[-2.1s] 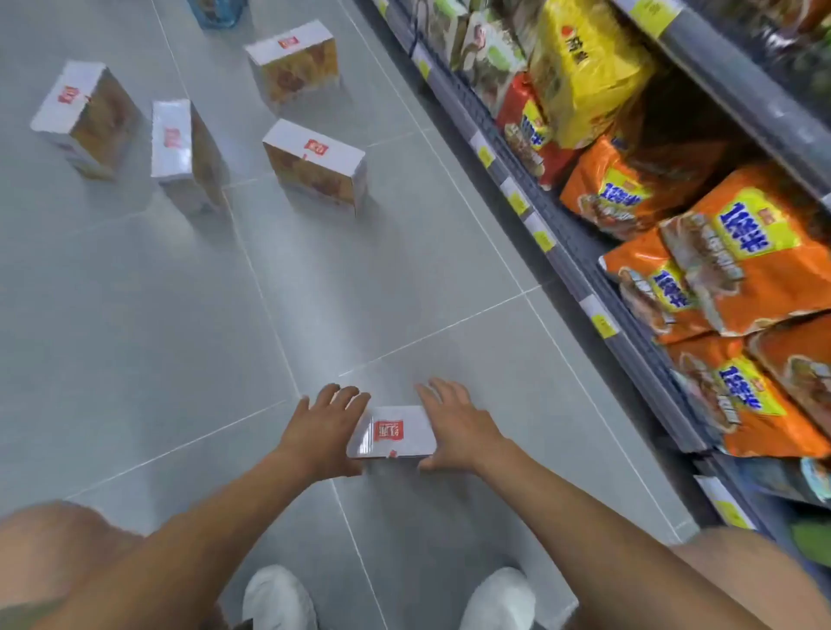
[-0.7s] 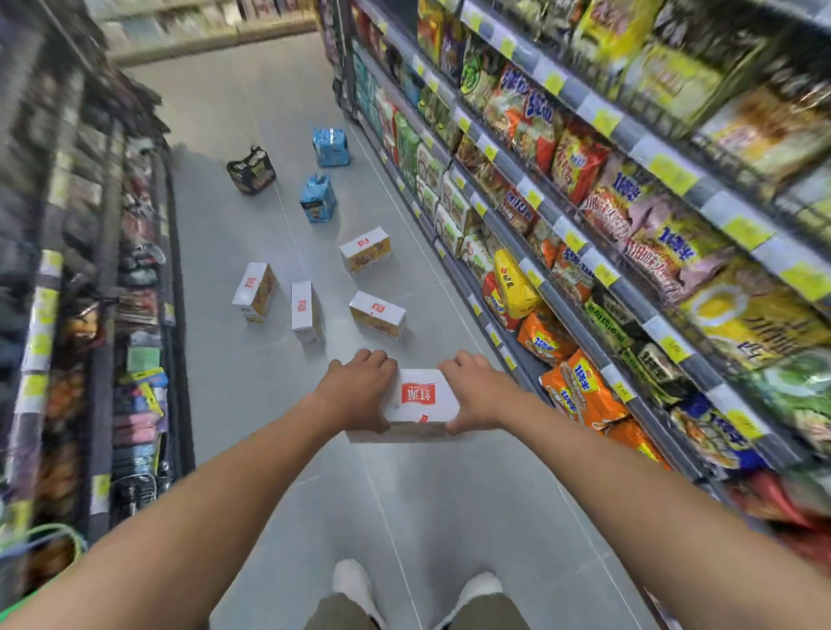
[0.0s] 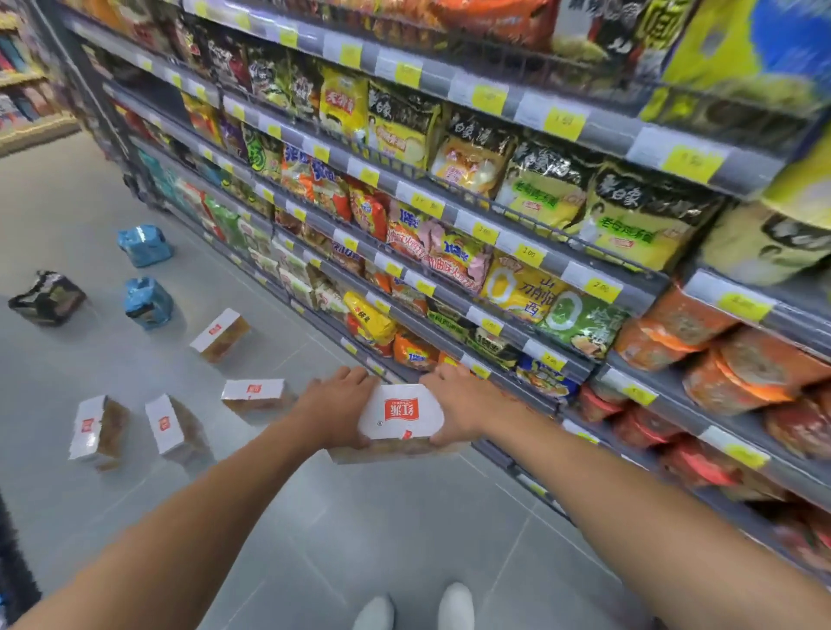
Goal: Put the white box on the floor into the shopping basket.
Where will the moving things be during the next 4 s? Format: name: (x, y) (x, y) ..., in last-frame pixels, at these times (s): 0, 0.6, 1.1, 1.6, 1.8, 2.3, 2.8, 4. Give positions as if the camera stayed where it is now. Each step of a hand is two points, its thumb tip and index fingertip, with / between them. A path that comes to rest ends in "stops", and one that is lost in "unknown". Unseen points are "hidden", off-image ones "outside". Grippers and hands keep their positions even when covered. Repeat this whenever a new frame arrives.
white box with red logo: (400, 417) (575, 555) outside outside outside outside outside outside
left hand: (378, 440)/(379, 380) (528, 552)/(574, 499) outside outside outside outside outside outside
right hand: (428, 445)/(426, 389) (570, 605)/(627, 561) outside outside outside outside outside outside

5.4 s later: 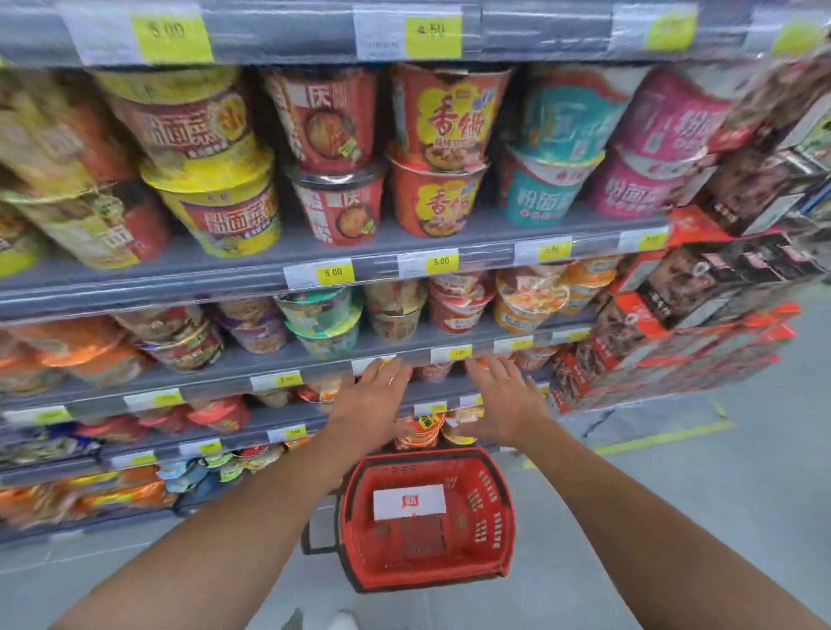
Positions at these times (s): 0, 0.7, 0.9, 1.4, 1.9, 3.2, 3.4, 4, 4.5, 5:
left hand: (412, 427)/(404, 361) (100, 594)/(14, 538) outside unknown
right hand: (452, 425)/(467, 354) (186, 537)/(157, 438) outside outside outside outside outside outside outside outside

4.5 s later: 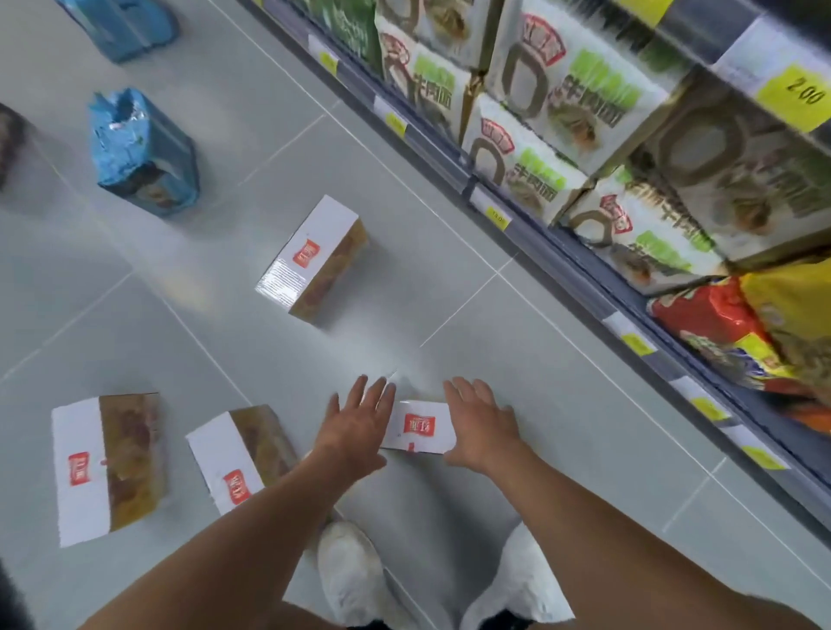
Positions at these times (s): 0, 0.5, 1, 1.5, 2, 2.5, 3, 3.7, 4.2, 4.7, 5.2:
white box with red logo: (419, 426) (417, 422) (432, 388) hidden hidden hidden hidden hidden hidden hidden hidden
left hand: (387, 452)/(390, 377) (385, 437)/(393, 389) (370, 469)/(384, 339) unknown
right hand: (444, 453)/(448, 379) (436, 451)/(436, 392) (475, 480)/(477, 318) unknown

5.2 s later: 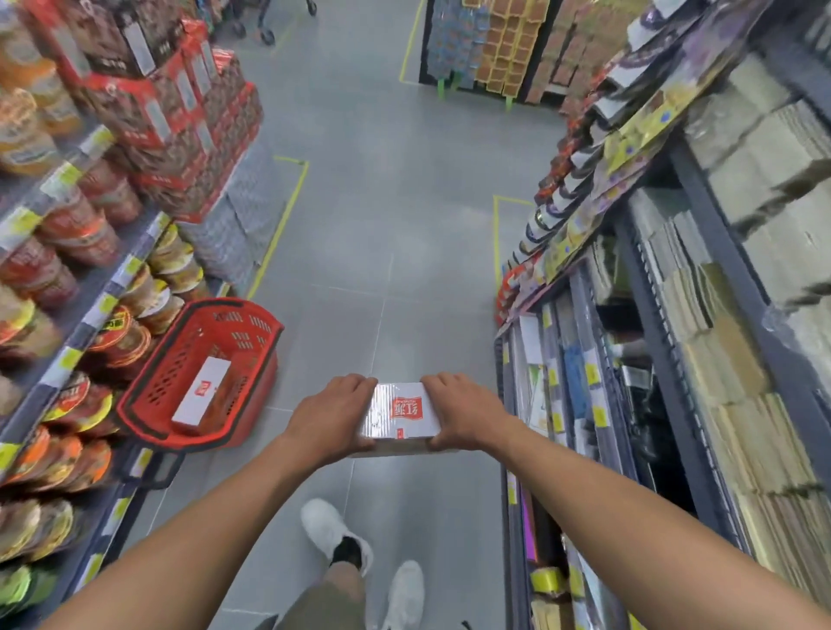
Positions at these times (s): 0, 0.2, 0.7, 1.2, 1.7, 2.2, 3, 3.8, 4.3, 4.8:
white box with red logo: (401, 414) (367, 356) (293, 291) (214, 304) (181, 330) (212, 375) (227, 392) stops
left hand: (382, 442)/(377, 383) (345, 381)/(342, 329) (280, 307)/(259, 277) (216, 327)/(172, 305) (185, 346)/(144, 339) (216, 392)/(185, 386) (211, 395)/(177, 381) (54, 305)/outside outside (100, 591)/outside
right hand: (423, 444)/(425, 384) (385, 383)/(388, 331) (315, 302)/(300, 265) (243, 302)/(213, 280) (206, 321)/(166, 306) (228, 363)/(201, 359) (225, 371)/(196, 360) (67, 268)/(9, 224) (5, 314)/outside (44, 547)/outside

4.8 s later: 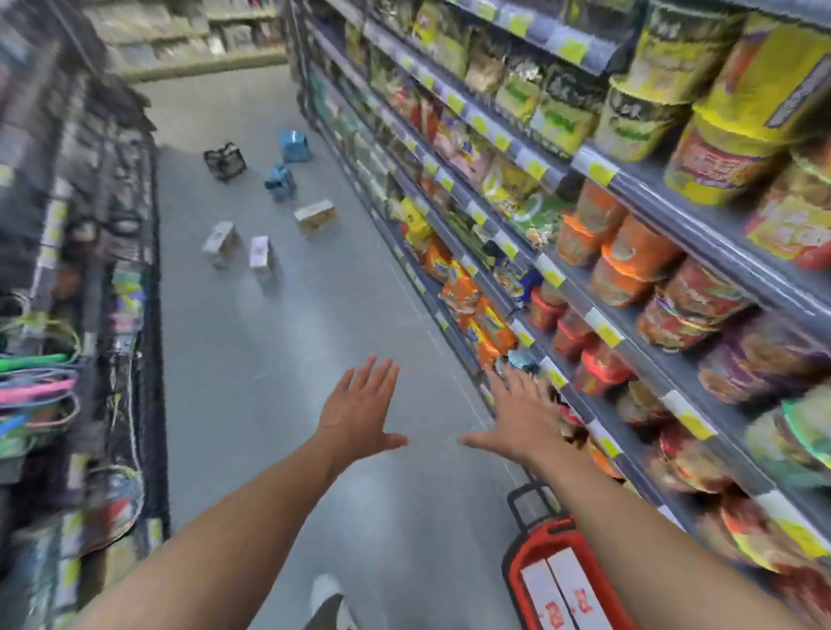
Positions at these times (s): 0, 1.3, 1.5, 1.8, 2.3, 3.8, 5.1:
left hand: (409, 435)/(393, 359) (224, 271)/(198, 232) (218, 251)/(190, 215) (197, 222)/(170, 191) (178, 190)/(159, 165) (250, 257)/(249, 251) (251, 265)/(246, 256)
right hand: (454, 435)/(489, 362) (260, 261)/(275, 219) (248, 240)/(261, 203) (224, 211)/(236, 179) (206, 177)/(221, 152) (269, 238)/(261, 232) (266, 258)/(264, 250)

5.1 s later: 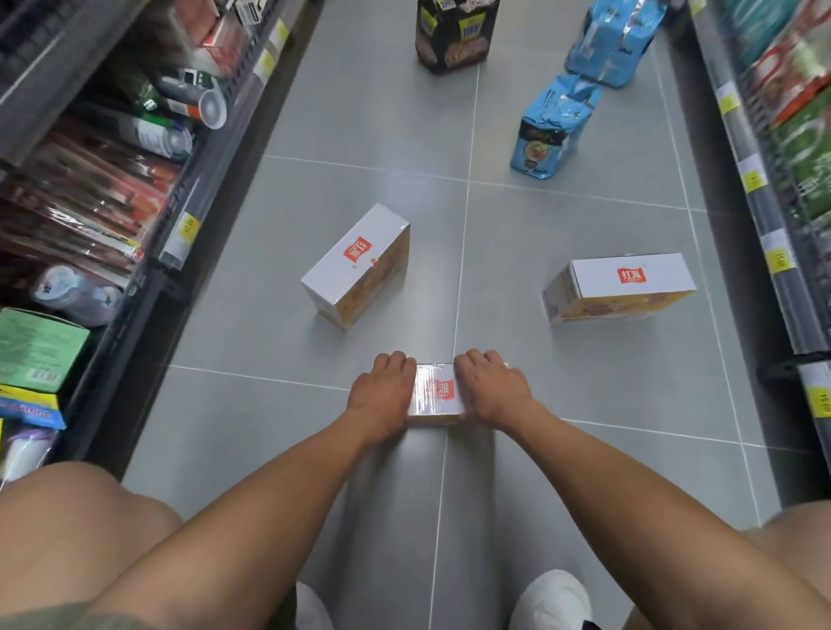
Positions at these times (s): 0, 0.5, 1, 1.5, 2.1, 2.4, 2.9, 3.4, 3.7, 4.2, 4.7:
white box with red logo: (436, 391) (451, 365) (744, 44) hidden hidden hidden hidden hidden hidden hidden hidden
left hand: (409, 410)/(407, 367) (411, 396)/(406, 318) unknown
right hand: (458, 408)/(463, 367) (494, 404)/(500, 314) unknown

